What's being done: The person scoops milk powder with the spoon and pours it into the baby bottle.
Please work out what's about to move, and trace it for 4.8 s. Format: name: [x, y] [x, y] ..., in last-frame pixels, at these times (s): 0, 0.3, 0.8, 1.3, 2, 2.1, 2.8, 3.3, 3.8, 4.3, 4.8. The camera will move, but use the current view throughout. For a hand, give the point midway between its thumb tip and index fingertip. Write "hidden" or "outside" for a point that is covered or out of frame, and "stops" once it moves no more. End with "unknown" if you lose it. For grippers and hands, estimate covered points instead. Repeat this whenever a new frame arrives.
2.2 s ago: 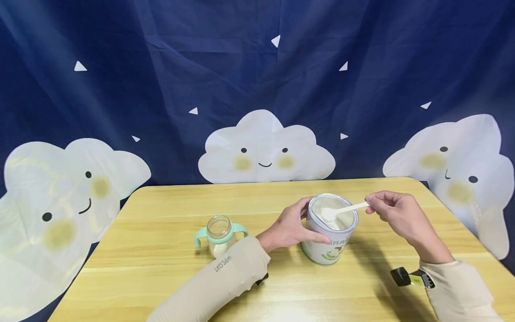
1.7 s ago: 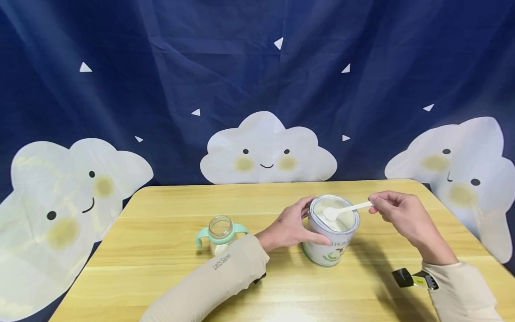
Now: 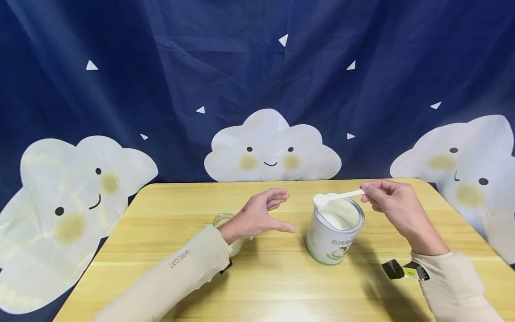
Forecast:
white plastic measuring spoon: [339, 196] [332, 196] [321, 196] [309, 196] [290, 196] [285, 196] [260, 201] [246, 204] [240, 212] [235, 220] [234, 223]
left hand: [290, 210] [284, 210] [269, 207] [254, 202] [234, 208] [232, 209] [227, 222] [226, 229] stops
right hand: [362, 190] [355, 190] [342, 188] [330, 188] [310, 189] [306, 189] [280, 192] [266, 195] [257, 200] [247, 214] [246, 222]

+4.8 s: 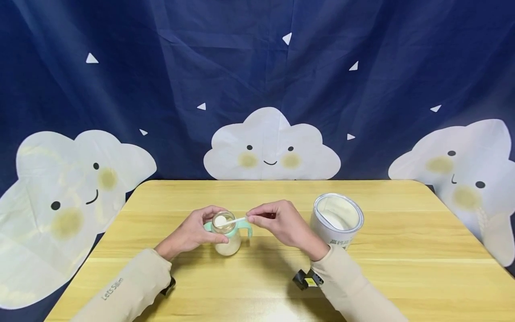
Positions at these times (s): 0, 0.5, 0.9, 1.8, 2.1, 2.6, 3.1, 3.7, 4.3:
white plastic measuring spoon: [233, 221] [238, 220] [240, 218] [266, 205] [278, 202] [296, 199] [313, 198] [326, 201] [347, 202]
left hand: [227, 228] [227, 228] [227, 228] [238, 216] [244, 211] [255, 210] [267, 210] [281, 212] [302, 218]
right hand: [246, 220] [251, 224] [256, 218] [286, 203] [300, 201] [323, 197] [340, 197] [353, 199] [374, 202]

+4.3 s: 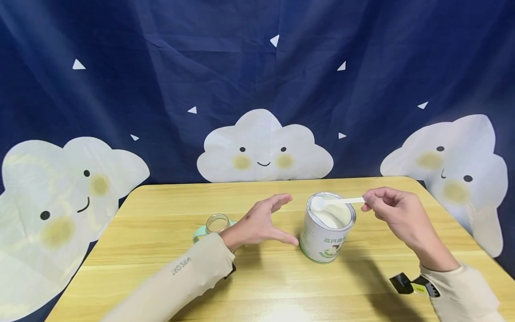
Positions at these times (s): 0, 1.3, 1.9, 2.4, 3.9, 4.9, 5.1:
white plastic measuring spoon: [338, 201] [337, 211] [329, 217] [330, 212] [341, 207] [343, 199] [342, 197]
left hand: [294, 218] [325, 218] [325, 218] [325, 218] [324, 218] [308, 216] [306, 216]
right hand: [364, 200] [349, 210] [334, 219] [329, 215] [361, 193] [364, 188] [364, 186]

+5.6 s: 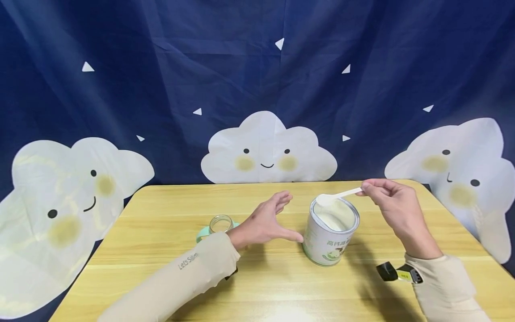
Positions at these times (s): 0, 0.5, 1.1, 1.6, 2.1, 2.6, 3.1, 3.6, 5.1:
white plastic measuring spoon: [339, 195] [330, 195] [318, 194] [305, 195] [295, 196] [281, 196] [259, 200] [243, 206] [230, 220]
left hand: [296, 215] [283, 211] [266, 207] [249, 207] [236, 211] [227, 221] [226, 230] stops
right hand: [362, 185] [351, 185] [338, 185] [327, 186] [316, 187] [301, 187] [278, 192] [260, 200] [241, 212]

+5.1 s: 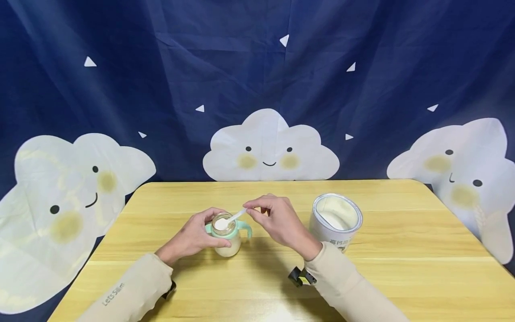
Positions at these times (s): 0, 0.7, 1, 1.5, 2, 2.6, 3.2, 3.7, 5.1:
white plastic measuring spoon: [233, 218] [238, 215] [239, 215] [244, 212] [268, 206] [304, 203] [330, 197] [344, 204] [336, 222]
left hand: [228, 231] [228, 230] [229, 210] [234, 193] [241, 187] [258, 186] [282, 196] [313, 215] [332, 219]
right hand: [243, 211] [252, 212] [254, 211] [261, 207] [287, 201] [328, 196] [356, 194] [371, 199] [335, 221]

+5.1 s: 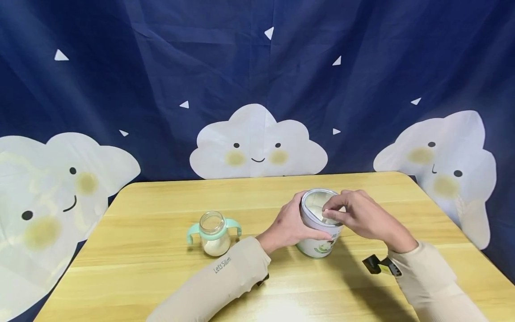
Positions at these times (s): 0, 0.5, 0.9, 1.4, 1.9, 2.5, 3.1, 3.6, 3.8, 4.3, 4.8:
white plastic measuring spoon: [325, 217] [328, 208] [333, 203] [336, 204] [336, 204] [340, 199] [336, 194] [328, 193] [325, 192] [317, 191] [304, 190]
left hand: [321, 214] [321, 214] [322, 215] [321, 214] [309, 212] [288, 213] [274, 211] [262, 209] [257, 208] [244, 204] [230, 205]
right hand: [324, 216] [335, 198] [351, 192] [357, 194] [358, 194] [362, 189] [358, 186] [350, 184] [347, 185] [337, 184] [327, 182]

